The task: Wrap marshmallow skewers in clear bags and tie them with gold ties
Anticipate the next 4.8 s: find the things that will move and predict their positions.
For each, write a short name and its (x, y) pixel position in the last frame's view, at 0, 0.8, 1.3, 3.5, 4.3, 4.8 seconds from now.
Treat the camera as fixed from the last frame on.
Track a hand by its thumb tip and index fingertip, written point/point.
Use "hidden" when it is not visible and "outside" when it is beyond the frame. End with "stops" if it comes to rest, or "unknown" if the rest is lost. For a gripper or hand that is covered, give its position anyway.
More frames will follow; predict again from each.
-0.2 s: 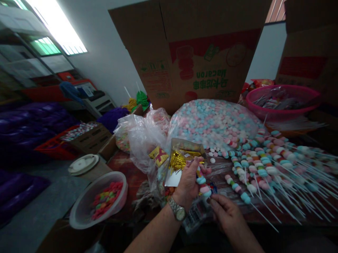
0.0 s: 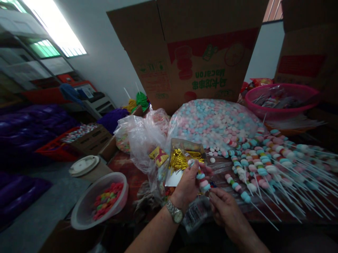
pastel marshmallow skewer: (201, 179) (201, 181) (202, 181) (201, 168) (198, 195) (197, 216)
clear printed candy bag: (200, 176) (201, 180) (202, 181) (202, 169) (199, 196) (197, 216)
left hand: (195, 159)/(201, 163) (190, 158)/(199, 166) (189, 154)/(194, 158) (217, 187)/(220, 197) (209, 192)/(212, 199) (193, 215)/(195, 219)
right hand: (208, 192)/(210, 203) (211, 197)/(206, 200) (216, 196)/(214, 204) (218, 183)/(213, 186) (215, 196)/(203, 187) (200, 209)/(204, 227)

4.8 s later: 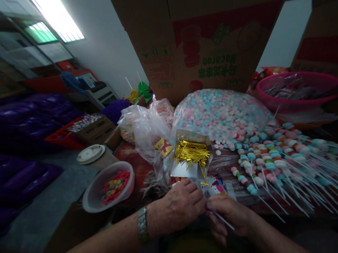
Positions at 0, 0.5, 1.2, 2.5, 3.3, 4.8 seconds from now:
pastel marshmallow skewer: (203, 205) (177, 188) (182, 178) (186, 183) (187, 168) hidden
clear printed candy bag: (203, 205) (177, 187) (182, 177) (186, 183) (187, 168) hidden
gold twist tie: hidden hidden (202, 150) (191, 167) (186, 180) hidden
left hand: (200, 204)/(201, 207) (183, 172)/(184, 176) (185, 162)/(186, 164) (189, 169)/(189, 179) (168, 152)/(185, 155) (205, 176)/(204, 179)
right hand: (206, 198)/(211, 215) (206, 165)/(203, 164) (203, 145)/(201, 147) (189, 169)/(194, 172) (193, 180)/(193, 188) (280, 207)/(275, 195)

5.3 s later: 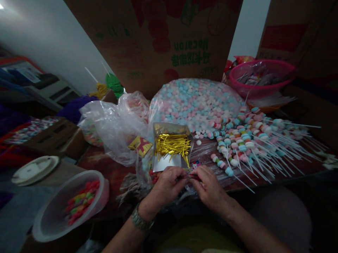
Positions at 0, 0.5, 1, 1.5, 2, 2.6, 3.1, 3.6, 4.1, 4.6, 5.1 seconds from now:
pastel marshmallow skewer: (222, 164) (222, 164) (222, 164) (225, 164) (210, 150) (222, 171) (218, 173) (223, 147) (207, 152) (215, 152) (222, 159)
clear printed candy bag: (188, 179) (194, 176) (194, 176) (181, 173) (196, 175) (189, 171) (191, 174) (197, 175) (198, 176) (199, 176) (194, 170)
left hand: (187, 179)/(186, 181) (191, 181)/(190, 186) (190, 181)/(188, 184) (174, 176)/(177, 177) (190, 181)/(189, 177) (175, 175)/(178, 177) (180, 178)/(182, 174) (190, 181)/(188, 180) (194, 181)/(189, 183) (188, 177)/(188, 186) (179, 173)/(182, 183)
right hand: (193, 179)/(191, 182) (201, 171)/(206, 183) (200, 171)/(205, 184) (237, 177)/(233, 175) (200, 170)/(203, 172) (234, 180)/(223, 178) (239, 180)/(225, 170) (213, 169)/(208, 166) (205, 169)/(202, 174) (207, 167)/(206, 174) (238, 173)/(232, 176)

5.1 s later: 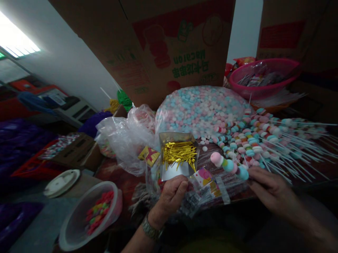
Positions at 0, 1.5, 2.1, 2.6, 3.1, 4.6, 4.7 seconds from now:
pastel marshmallow skewer: (230, 166) (192, 173) (192, 176) (189, 175) (184, 163) (177, 227) (173, 230)
clear printed candy bag: (201, 179) (193, 174) (193, 177) (191, 177) (185, 164) (177, 227) (173, 230)
left hand: (186, 182)/(190, 192) (185, 156)/(189, 162) (186, 157)/(188, 159) (182, 157)/(188, 166) (192, 160)/(201, 171) (198, 202)/(195, 204) (200, 215)/(196, 215)
right hand: (247, 180)/(240, 183) (206, 188)/(202, 197) (204, 187)/(203, 197) (206, 190)/(202, 195) (203, 184)/(197, 185) (202, 199)/(192, 198) (205, 209)/(202, 211)

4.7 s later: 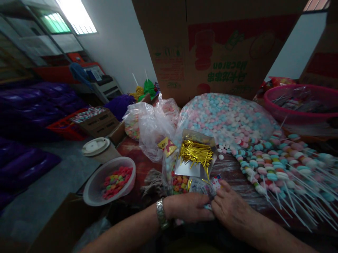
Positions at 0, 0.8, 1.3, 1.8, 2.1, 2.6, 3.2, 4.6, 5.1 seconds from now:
pastel marshmallow skewer: (182, 220) (177, 191) (186, 187) (193, 196) (189, 205) (192, 201) (210, 211) (213, 170) (291, 194)
clear printed candy bag: (182, 220) (177, 190) (186, 185) (193, 196) (189, 205) (192, 201) (210, 211) (213, 170) (291, 194)
gold twist tie: hidden (204, 155) (198, 169) (201, 175) (201, 182) (202, 177) (206, 179) (210, 181) hidden
left hand: (213, 216)/(209, 215) (184, 172)/(183, 176) (192, 169)/(193, 172) (198, 177)/(201, 182) (198, 186)/(201, 187) (201, 178)/(195, 175) (167, 154)/(192, 165) (213, 183)/(215, 186) (260, 212)/(257, 217)
right hand: (216, 213)/(212, 214) (208, 155)/(205, 159) (200, 166)/(196, 168) (201, 175)/(204, 157) (201, 188)/(198, 193) (201, 180)/(203, 189) (208, 187)/(206, 198) (210, 191)/(212, 198) (294, 200)/(288, 184)

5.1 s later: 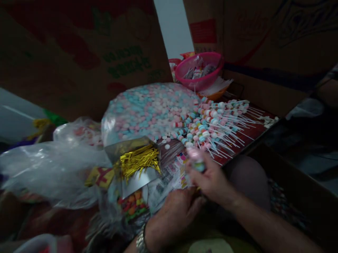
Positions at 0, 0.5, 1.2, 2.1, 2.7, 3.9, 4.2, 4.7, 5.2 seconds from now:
pastel marshmallow skewer: (193, 151) (193, 151) (193, 151) (193, 147) (180, 167) (160, 177) (155, 178) (160, 181) (157, 180)
clear printed candy bag: hidden (175, 171) (160, 183) (150, 173) (165, 172) (146, 180) (143, 179) (149, 183) (148, 182)
left hand: (189, 187)/(190, 191) (174, 162)/(172, 164) (155, 188)/(157, 193) (138, 186)/(144, 180) (135, 177)/(123, 167) (115, 165)/(124, 168) (123, 164)/(140, 165) (122, 168)/(127, 170) (128, 169)/(136, 169)
right hand: (197, 164)/(194, 151) (240, 167)/(240, 163) (164, 183)/(162, 186) (205, 156)/(201, 152) (193, 173)/(190, 177) (172, 187)/(172, 193) (163, 190)/(169, 200) (172, 190)/(175, 199) (166, 190)/(170, 199)

